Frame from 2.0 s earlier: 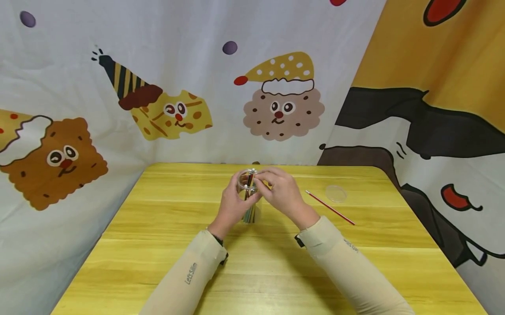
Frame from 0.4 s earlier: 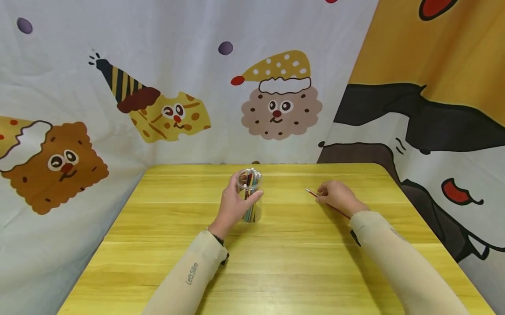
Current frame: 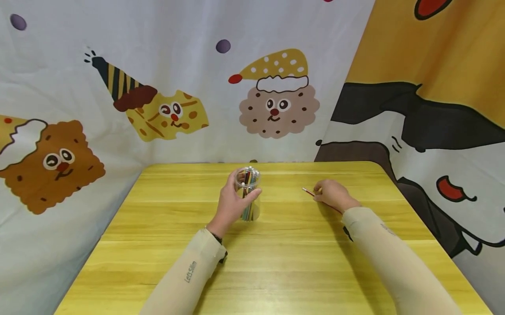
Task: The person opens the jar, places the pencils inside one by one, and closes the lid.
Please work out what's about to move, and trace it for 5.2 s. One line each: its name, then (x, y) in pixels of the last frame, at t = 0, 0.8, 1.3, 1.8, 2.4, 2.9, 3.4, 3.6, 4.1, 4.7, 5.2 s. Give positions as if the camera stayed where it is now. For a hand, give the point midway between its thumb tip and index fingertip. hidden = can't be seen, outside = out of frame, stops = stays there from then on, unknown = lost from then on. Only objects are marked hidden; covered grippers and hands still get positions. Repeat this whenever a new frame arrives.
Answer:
red pencil: (327, 204) (319, 206) (304, 182) (296, 158) (288, 161) (282, 161) (270, 168) (264, 173) (255, 182) (250, 190) (249, 191)
right hand: (316, 195) (310, 193) (305, 157) (312, 134) (304, 136) (298, 136) (284, 144) (279, 147) (269, 153) (262, 160) (262, 162)

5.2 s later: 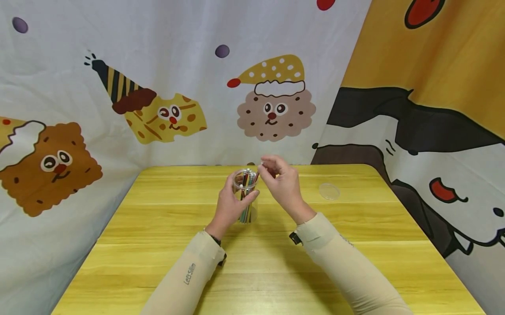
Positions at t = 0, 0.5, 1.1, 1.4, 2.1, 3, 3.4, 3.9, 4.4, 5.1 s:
clear round plastic lid: (329, 191) (329, 191) (329, 191) (329, 191) (329, 191) (329, 191) (329, 191) (329, 191) (326, 189) (303, 181)
right hand: (260, 164) (257, 170) (255, 175) (254, 177) (254, 178) (257, 175) (298, 171) (331, 184) (326, 189) (302, 180)

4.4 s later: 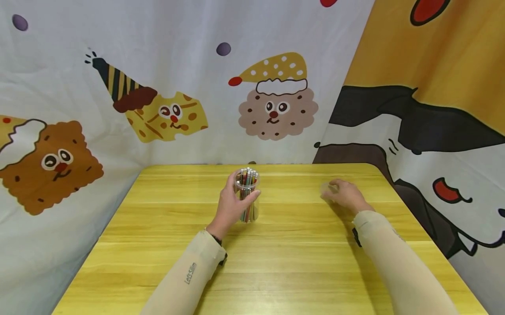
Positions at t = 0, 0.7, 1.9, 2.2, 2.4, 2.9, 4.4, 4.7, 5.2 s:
clear round plastic lid: (328, 189) (306, 181) (248, 174) (249, 175) (248, 175) stops
right hand: (328, 188) (303, 180) (243, 179) (244, 180) (242, 180) (241, 182) (241, 181) (239, 178) (244, 177)

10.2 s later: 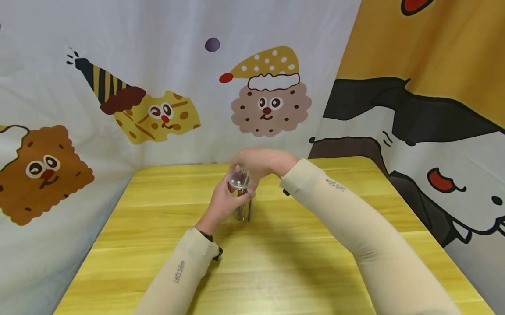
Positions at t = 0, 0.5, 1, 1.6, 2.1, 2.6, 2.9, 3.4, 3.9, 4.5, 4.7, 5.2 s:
left hand: (251, 182) (251, 181) (249, 180) (251, 180) (249, 179) (249, 179) (250, 181) (255, 184) (253, 184) (255, 186) (251, 184) (259, 188)
right hand: (242, 184) (238, 181) (238, 170) (237, 178) (235, 181) (232, 186) (232, 181) (237, 181) (241, 171) (241, 177) (241, 176) (244, 181)

